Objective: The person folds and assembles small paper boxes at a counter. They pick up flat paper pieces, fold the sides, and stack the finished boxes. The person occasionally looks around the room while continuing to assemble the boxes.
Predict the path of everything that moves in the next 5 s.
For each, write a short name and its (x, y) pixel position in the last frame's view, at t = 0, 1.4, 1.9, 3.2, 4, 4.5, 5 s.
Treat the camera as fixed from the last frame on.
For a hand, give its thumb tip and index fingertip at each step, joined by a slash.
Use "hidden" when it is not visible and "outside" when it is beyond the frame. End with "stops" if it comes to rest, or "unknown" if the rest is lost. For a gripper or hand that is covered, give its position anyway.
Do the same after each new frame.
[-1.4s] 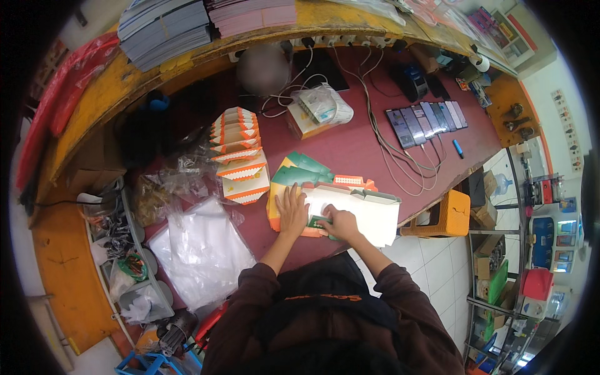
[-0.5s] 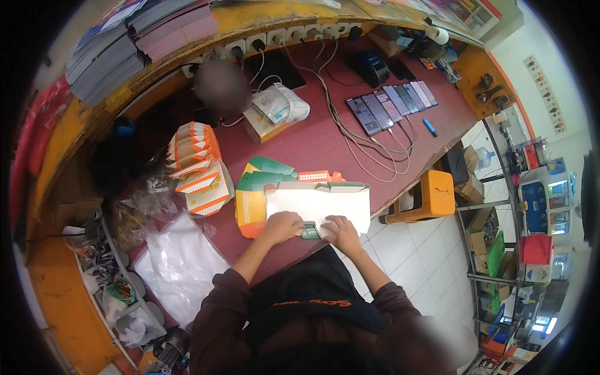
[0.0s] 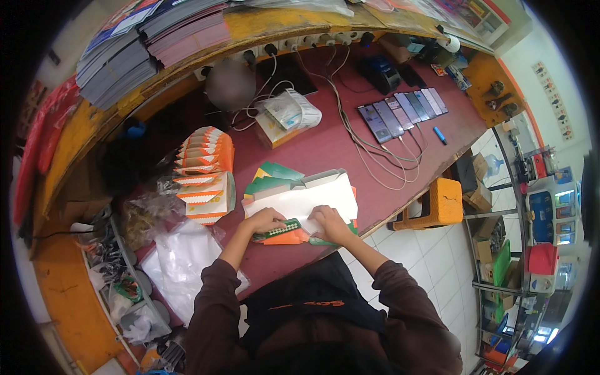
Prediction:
bunch of flat printed paper box blanks: (302, 203) (299, 212) (300, 213) (339, 215) (303, 195) (309, 184) (314, 198)
left hand: (284, 228)/(286, 223) (307, 233)/(302, 227) (302, 227)/(301, 226) (338, 237)/(337, 222) (295, 237)/(281, 235) (296, 226)/(289, 212) (303, 221)/(296, 213)
right hand: (314, 235)/(312, 220) (320, 204)/(320, 196) (342, 249)/(345, 230) (356, 226)/(358, 221) (294, 229)/(300, 224) (300, 218)/(294, 210) (334, 219)/(328, 212)

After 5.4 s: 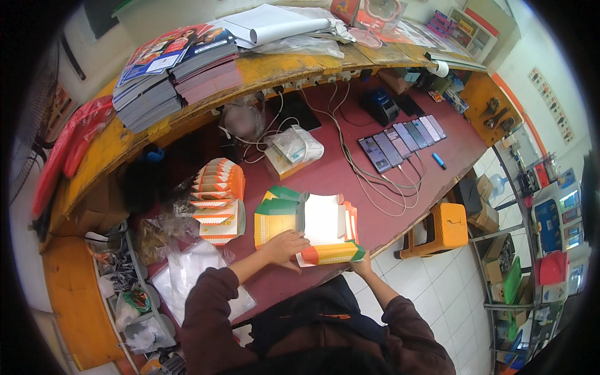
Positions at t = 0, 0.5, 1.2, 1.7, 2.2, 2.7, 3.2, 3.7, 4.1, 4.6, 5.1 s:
bunch of flat printed paper box blanks: (324, 232) (324, 226) (338, 213) (324, 219) (316, 219) (318, 216) (308, 219) (323, 235) (323, 208) (316, 207) (312, 229)
left hand: (299, 272)/(307, 246) (310, 239)/(292, 240) (313, 244)/(306, 215) (311, 236)/(299, 226) (300, 231)/(284, 229) (302, 228)/(284, 216) (291, 233)/(287, 224) (297, 248)/(305, 233) (307, 237)/(293, 225) (306, 232)/(291, 226) (298, 246)/(296, 243)
right hand: (343, 256)/(344, 249) (332, 241)/(349, 245) (339, 246)/(343, 235) (335, 245)/(344, 236) (323, 243)/(334, 234) (323, 240)/(342, 232) (329, 248)/(331, 232) (335, 257)/(337, 246) (332, 244)/(338, 242) (330, 235)/(340, 224) (329, 250)/(336, 236)

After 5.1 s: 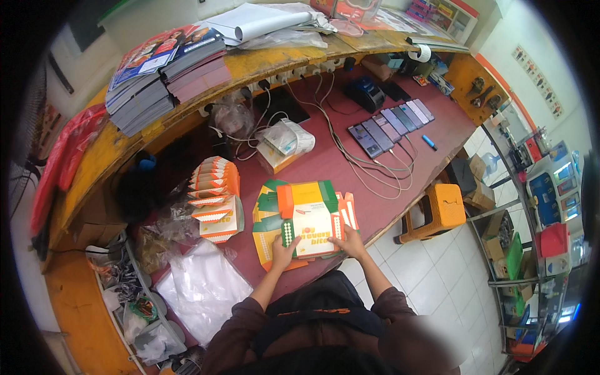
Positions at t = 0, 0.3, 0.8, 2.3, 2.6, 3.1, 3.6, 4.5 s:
bunch of flat printed paper box blanks: (310, 219) (324, 214) (379, 205) (317, 222) (305, 228) (305, 224) (320, 222) (314, 230)
left hand: (299, 237)/(296, 235) (299, 204)/(307, 202) (323, 212)/(318, 190) (326, 280)/(329, 259) (329, 272)/(327, 261) (308, 273)/(300, 270) (302, 248)/(296, 242) (299, 264)/(287, 257)
right hand: (330, 238)/(334, 223) (344, 221)/(352, 200) (418, 225)/(418, 223) (355, 235)/(363, 231) (327, 270)/(330, 273) (316, 273)/(324, 268) (302, 259)/(305, 254) (337, 213)/(347, 195)

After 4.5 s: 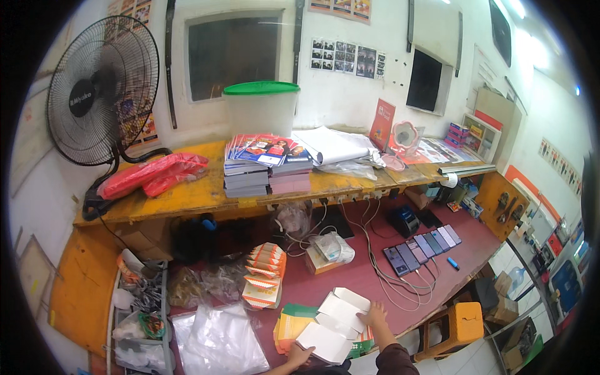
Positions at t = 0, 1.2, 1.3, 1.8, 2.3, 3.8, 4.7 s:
left hand: (313, 350)/(303, 342) (280, 358)/(397, 351) (287, 372)/(410, 358) (286, 360)/(379, 350) (293, 337)/(275, 326) (366, 319)/(372, 305) (350, 351)/(357, 341)
right hand: (359, 315)/(371, 302) (371, 330)/(383, 328) (367, 330)/(380, 328) (366, 331)/(378, 328) (366, 335)/(381, 331) (371, 309)/(374, 310) (372, 340)/(381, 336)

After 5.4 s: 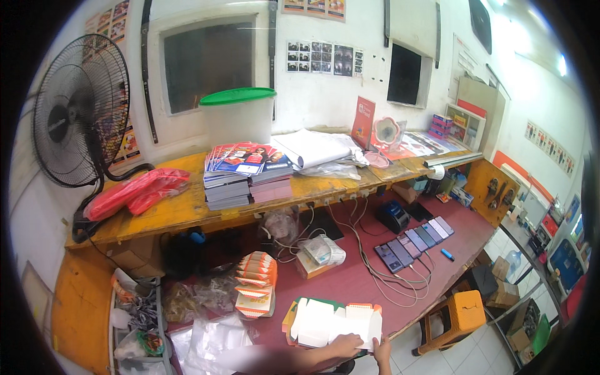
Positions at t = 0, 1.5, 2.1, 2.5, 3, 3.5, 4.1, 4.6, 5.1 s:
yellow, orange and green paper box: hidden (346, 313) (329, 318) (319, 322) (315, 305) (322, 307) (308, 307) (313, 302) (281, 309)
left hand: (362, 348)/(360, 345) (359, 322)/(356, 315) (353, 320)/(349, 314) (349, 329)/(350, 318) (340, 323)/(339, 309) (325, 316)/(326, 316) (335, 321)/(334, 310) (340, 326)/(342, 315) (322, 314)/(320, 307)
right hand: (375, 338)/(380, 338) (350, 337)/(357, 318) (357, 318)/(360, 316) (356, 324)/(359, 325) (331, 339)/(342, 315) (351, 320)/(355, 311) (347, 319)/(350, 318) (349, 318)/(354, 317) (316, 337)/(320, 314)

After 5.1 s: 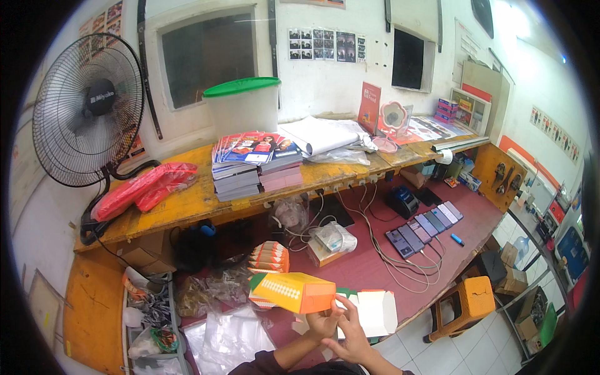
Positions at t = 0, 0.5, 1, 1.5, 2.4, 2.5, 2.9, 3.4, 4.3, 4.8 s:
yellow, orange and green paper box: (295, 298) (296, 295) (307, 293) (303, 317) (306, 307) (304, 316) (312, 289) (357, 305) (420, 257) (408, 231)
left hand: (336, 302)/(335, 294) (324, 299)/(320, 292) (350, 314)/(348, 307) (344, 316)/(342, 309) (349, 314)/(352, 305) (348, 314)/(350, 303) (330, 303)/(336, 294) (366, 304)/(362, 290) (426, 258)/(417, 255) (399, 245)/(397, 240)
right hand: (331, 325)/(335, 302) (331, 329)/(339, 315) (360, 309)/(363, 307) (355, 316)/(359, 313) (357, 311)/(361, 306) (356, 313)/(360, 308) (347, 319)/(341, 300) (375, 303)/(379, 296) (440, 251)/(442, 237) (431, 229)/(429, 224)

